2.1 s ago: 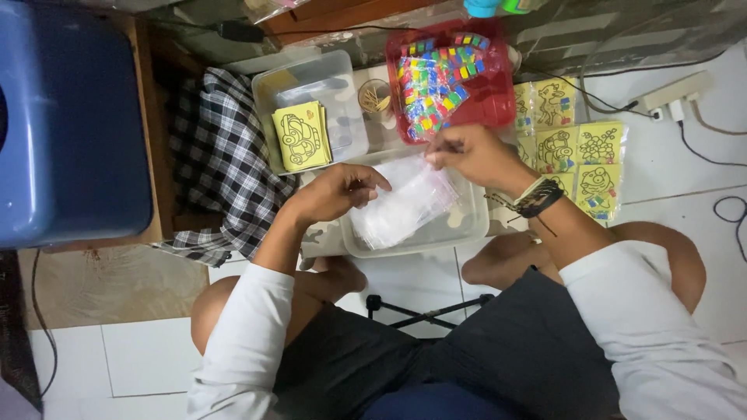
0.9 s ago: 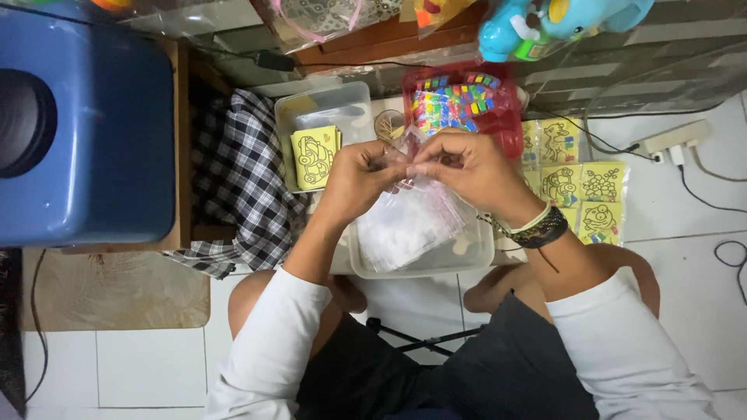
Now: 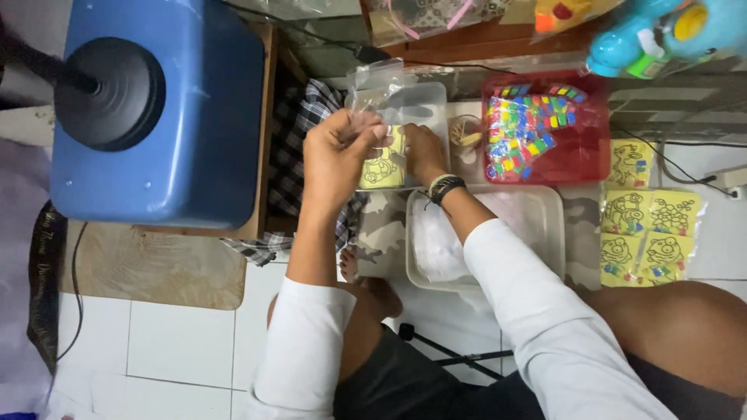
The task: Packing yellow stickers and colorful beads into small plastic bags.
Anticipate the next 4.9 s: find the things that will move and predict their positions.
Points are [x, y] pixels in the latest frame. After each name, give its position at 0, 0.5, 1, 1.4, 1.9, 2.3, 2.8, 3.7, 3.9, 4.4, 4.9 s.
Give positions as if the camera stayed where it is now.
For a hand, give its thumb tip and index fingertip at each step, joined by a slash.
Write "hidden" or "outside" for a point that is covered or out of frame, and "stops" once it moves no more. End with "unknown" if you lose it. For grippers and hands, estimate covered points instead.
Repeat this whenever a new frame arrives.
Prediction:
small clear plastic bag: [376, 99] [370, 94] [371, 96] [371, 95] [372, 90] [370, 89] [379, 93] [515, 179] [514, 182] [522, 172] [519, 157]
yellow car sticker card: [383, 161] [383, 161] [383, 161] [383, 161] [387, 161] [384, 156] [480, 114] [602, 114] [588, 128] [537, 177] [523, 184]
left hand: [382, 131]/[378, 120] [379, 127]/[377, 119] [380, 128]/[379, 119] [380, 128]/[380, 120] [380, 125]/[380, 118] [379, 125]/[377, 116] [395, 124]/[388, 109] [514, 178]/[509, 171] [511, 178]/[514, 169] [519, 175]/[512, 171] [515, 187]/[515, 166]
right hand: [398, 124]/[404, 138] [400, 160]/[404, 130] [393, 157]/[407, 132] [399, 145]/[398, 118] [398, 129]/[402, 118] [391, 138]/[399, 137] [516, 97]/[519, 86] [627, 106]/[637, 107] [611, 114]/[613, 81] [553, 152]/[558, 138] [546, 148]/[547, 144]

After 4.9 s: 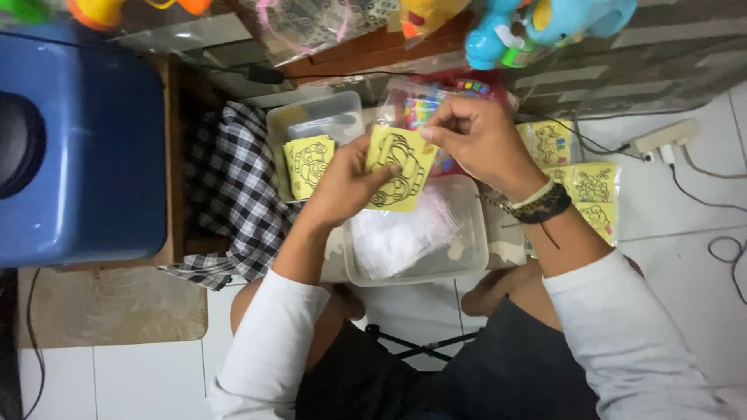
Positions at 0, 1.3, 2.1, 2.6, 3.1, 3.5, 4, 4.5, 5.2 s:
small clear plastic bag: [403, 146] [359, 126] [389, 129] [397, 141] [390, 133] [312, 102] [313, 105] [307, 106] [373, 124]
yellow car sticker card: [398, 169] [319, 153] [391, 166] [411, 165] [378, 166] [253, 142] [182, 146] [145, 171] [302, 170]
strip of colorful beads: hidden hidden [459, 80] [416, 128] [396, 143] [326, 116] [323, 120] [318, 121] [372, 138]
left hand: [402, 173]/[401, 155] [354, 148]/[351, 138] [379, 155]/[379, 145] [390, 166]/[395, 151] [394, 159]/[387, 143] [326, 125]/[318, 112] [321, 130]/[313, 117] [314, 131]/[306, 117] [363, 151]/[361, 143]
right hand: [427, 135]/[426, 131] [432, 130]/[430, 126] [460, 86]/[465, 75] [422, 127]/[418, 119] [413, 113]/[403, 105] [399, 111]/[392, 106] [388, 133]/[389, 134] [384, 125]/[384, 113] [438, 42]/[463, 51]

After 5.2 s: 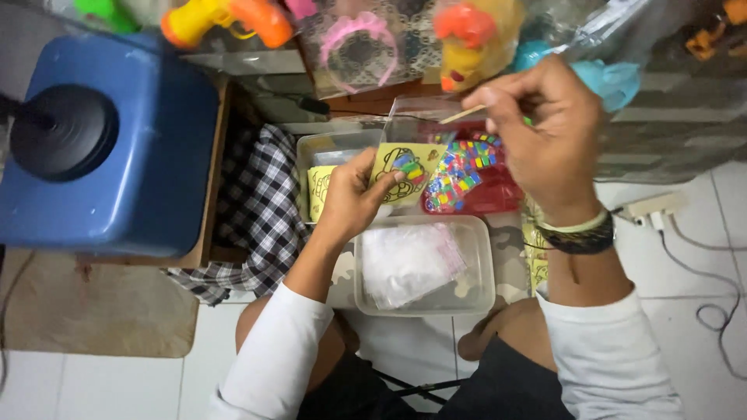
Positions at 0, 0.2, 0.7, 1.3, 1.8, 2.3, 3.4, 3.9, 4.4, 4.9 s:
small clear plastic bag: [411, 155] [420, 167] [419, 168] [411, 160] [416, 177] [421, 184] [415, 170] [415, 189] [421, 193] [421, 183]
yellow car sticker card: [407, 173] [415, 182] [414, 185] [409, 180] [416, 183] [421, 194] [414, 188] [415, 189] [421, 193] [421, 183]
strip of colorful beads: [409, 167] [423, 176] [423, 178] [418, 173] [420, 191] [421, 210] [417, 207] [416, 204] [429, 217] [431, 210]
small wooden stick: [463, 113] [460, 128] [435, 153] hidden hidden hidden hidden hidden hidden hidden
left hand: [399, 178]/[398, 170] [417, 186]/[417, 177] [418, 188]/[419, 176] [410, 183]/[412, 163] [425, 176]/[422, 151] [424, 161]/[426, 149] [420, 172]/[421, 153] [412, 176]/[410, 164] [409, 175]/[399, 181] [415, 178]/[406, 184]
right hand: [485, 93]/[506, 102] [477, 101]/[491, 109] [435, 134]/[450, 135] [427, 154]/[431, 141] [435, 161]/[439, 161] [443, 170]/[441, 174] [441, 178]/[443, 146] [445, 174]/[443, 167] [450, 165]/[453, 165] [445, 168]/[456, 169]

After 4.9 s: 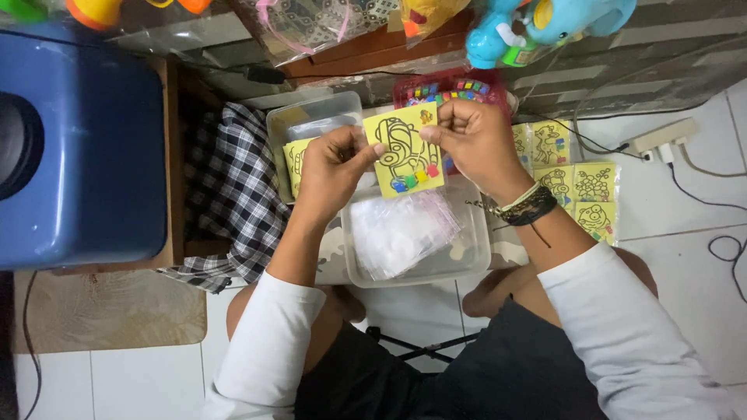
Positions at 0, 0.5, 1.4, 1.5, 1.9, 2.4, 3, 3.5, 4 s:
small clear plastic bag: [405, 149] [413, 137] [628, 174] [620, 176] [597, 188] [602, 189] [596, 184] stops
yellow car sticker card: [405, 149] [413, 137] [628, 174] [620, 176] [597, 188] [602, 189] [596, 184] stops
strip of colorful beads: [416, 178] [432, 169] [627, 194] [619, 195] [601, 203] [606, 204] [597, 199] stops
left hand: [388, 147]/[379, 155] [385, 138]/[379, 140] [366, 143]/[365, 138] [366, 145]/[365, 140] [358, 150]/[357, 145] [360, 150]/[360, 143] [365, 151]/[365, 143] [384, 185]/[384, 176] [400, 224]/[396, 214]
right hand: [421, 131]/[432, 132] [447, 130]/[459, 133] [656, 177]/[664, 179] [648, 178]/[656, 183] [627, 192]/[622, 188] [624, 209]/[634, 185] [604, 222]/[597, 211] [615, 190]/[609, 178] [528, 114]/[523, 90]

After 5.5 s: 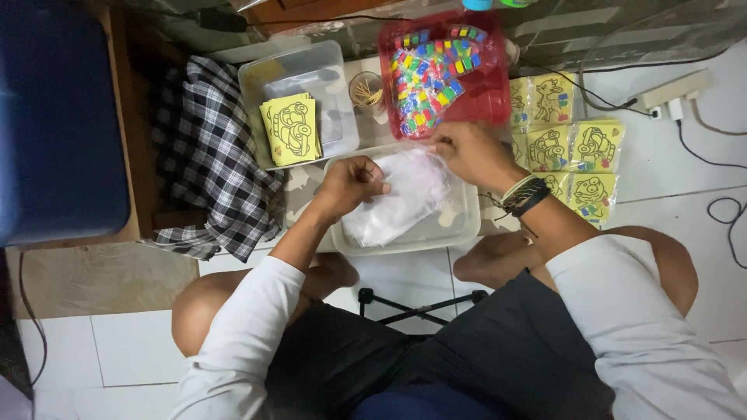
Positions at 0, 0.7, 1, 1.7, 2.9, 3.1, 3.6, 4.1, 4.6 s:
small clear plastic bag: [409, 175] [411, 171] [407, 157] [380, 123] [257, 64] [240, 60] [226, 55] [307, 97] [367, 111]
yellow car sticker card: [292, 129] [292, 129] [292, 129] [292, 129] [292, 129] [292, 129] [294, 133] [401, 5] [408, 30]
left hand: [386, 190]/[381, 180] [375, 182]/[377, 182] [377, 160]/[372, 140] [384, 144]/[381, 140] [265, 95]/[258, 85] [257, 93]/[246, 76] [246, 84]/[238, 72] [309, 107]/[306, 94] [374, 128]/[375, 119]
right hand: [439, 151]/[436, 152] [455, 137]/[451, 138] [449, 136]/[444, 137] [412, 108]/[406, 64] [341, 122]/[332, 110] [300, 120]/[310, 90] [310, 100]/[303, 85] [452, 9]/[466, 6] [455, 23]/[470, 27]

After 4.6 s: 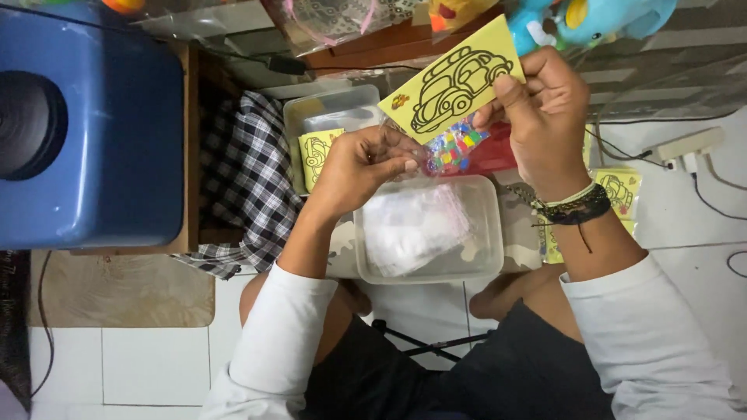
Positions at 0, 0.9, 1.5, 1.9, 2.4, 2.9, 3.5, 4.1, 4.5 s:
small clear plastic bag: [409, 149] [404, 151] [406, 153] [409, 141] [414, 140] [388, 115] [385, 108] [408, 114] [409, 123]
yellow car sticker card: [455, 84] [471, 65] [448, 105] [409, 149] [410, 163] [381, 136] [382, 131] [402, 136] [403, 140]
strip of colorful beads: hidden hidden hidden hidden hidden hidden hidden [498, 53] [440, 98]
left hand: [414, 165]/[415, 156] [412, 174]/[415, 158] [406, 161]/[407, 151] [408, 156]/[408, 144] [409, 166]/[410, 147] [376, 144]/[368, 134] [375, 138]/[370, 128] [390, 145]/[388, 130] [398, 149]/[394, 139]
right hand: [497, 80]/[510, 84] [517, 67]/[525, 71] [489, 91]/[489, 79] [444, 132]/[442, 121] [441, 131]/[438, 123] [464, 94]/[462, 89] [477, 126]/[475, 121] [500, 53]/[496, 41] [450, 102]/[433, 93]

